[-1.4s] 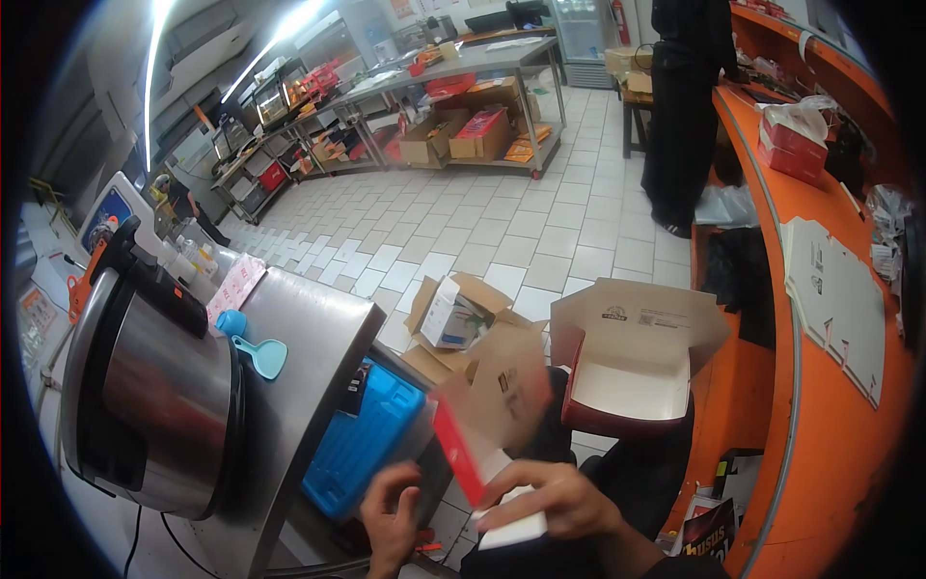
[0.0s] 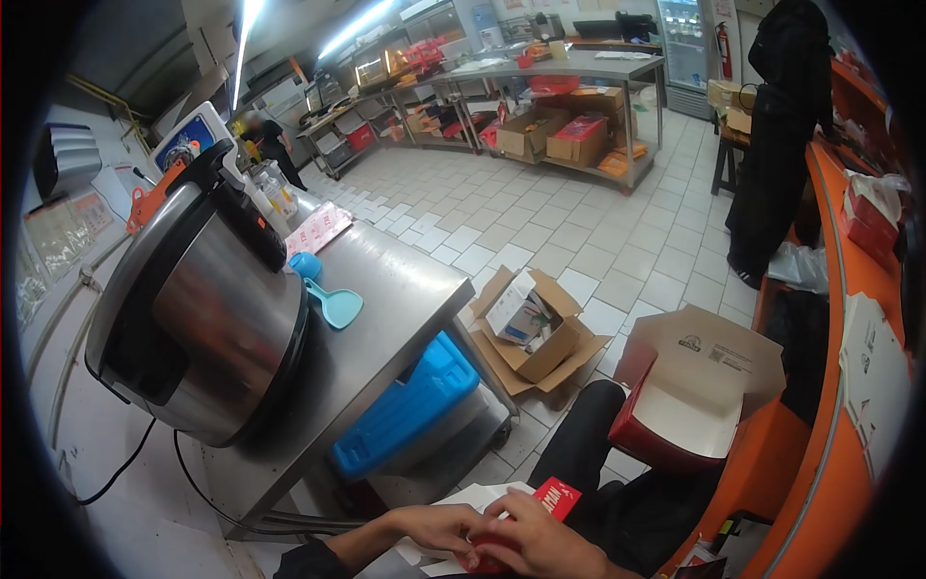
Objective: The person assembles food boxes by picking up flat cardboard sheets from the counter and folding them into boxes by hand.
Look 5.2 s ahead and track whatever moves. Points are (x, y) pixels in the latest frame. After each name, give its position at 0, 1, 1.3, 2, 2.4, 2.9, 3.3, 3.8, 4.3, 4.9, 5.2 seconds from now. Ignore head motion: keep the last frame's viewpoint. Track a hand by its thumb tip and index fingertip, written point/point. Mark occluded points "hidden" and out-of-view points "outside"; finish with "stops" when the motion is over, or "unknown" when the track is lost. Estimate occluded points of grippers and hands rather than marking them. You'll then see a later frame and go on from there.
red and white cardboard food box: (518, 518) (499, 428) (505, 427) (661, 410) (726, 381) (697, 383) (702, 399) stops
stack of nested red food boxes: (689, 395) (689, 395) (689, 395) (689, 395) (689, 395) (689, 395) (689, 395) (674, 436) (646, 406) (636, 402) (636, 409)
left hand: (474, 566)/(494, 553) (480, 446)/(507, 442) (490, 446)/(516, 438) (574, 430)/(598, 429) (667, 373)/(674, 348) (643, 379)/(645, 346) (650, 387)/(658, 361) (637, 346)/(640, 326) (647, 347)/(652, 341) (650, 347)/(651, 340) (643, 352)/(649, 344)
right hand: (486, 545)/(475, 525) (509, 488)/(526, 455) (522, 490)/(525, 466) (712, 452)/(734, 417) (763, 435)/(773, 423) (739, 436)/(749, 415) (755, 407)/(755, 403) (755, 396)/(751, 399) (717, 376)/(727, 387) (661, 366)/(672, 375) (648, 365)/(661, 373)

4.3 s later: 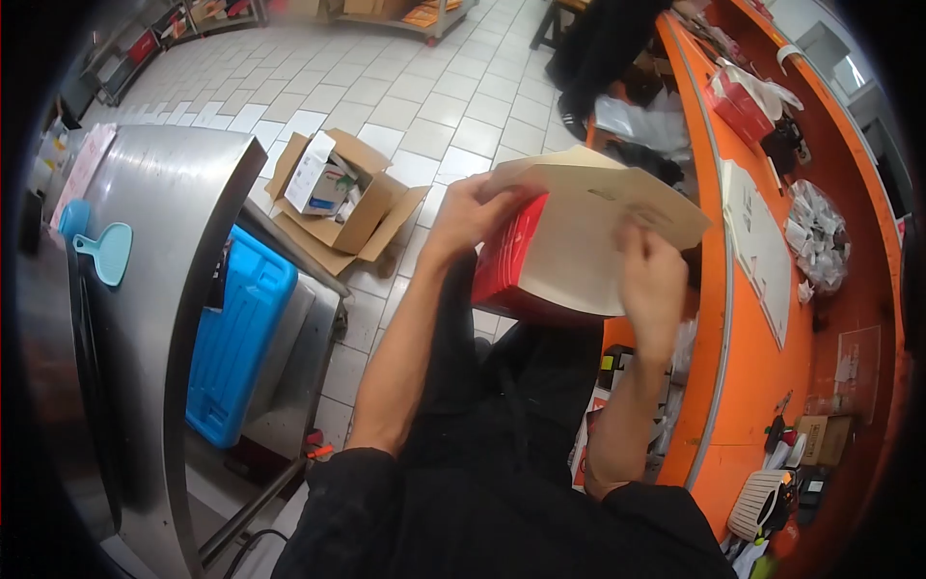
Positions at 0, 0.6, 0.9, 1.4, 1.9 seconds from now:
stack of nested red food boxes: (528, 261) (512, 258) (515, 265) (560, 272) (569, 274)
left hand: (513, 189)/(515, 181) (516, 189)/(513, 180) (508, 196)/(511, 186) (526, 196)/(521, 186) (513, 218)/(497, 187)
right hand: (618, 221)/(623, 233) (535, 212)/(548, 221) (516, 211)/(530, 219) (638, 241)/(623, 236) (634, 282)/(626, 269)

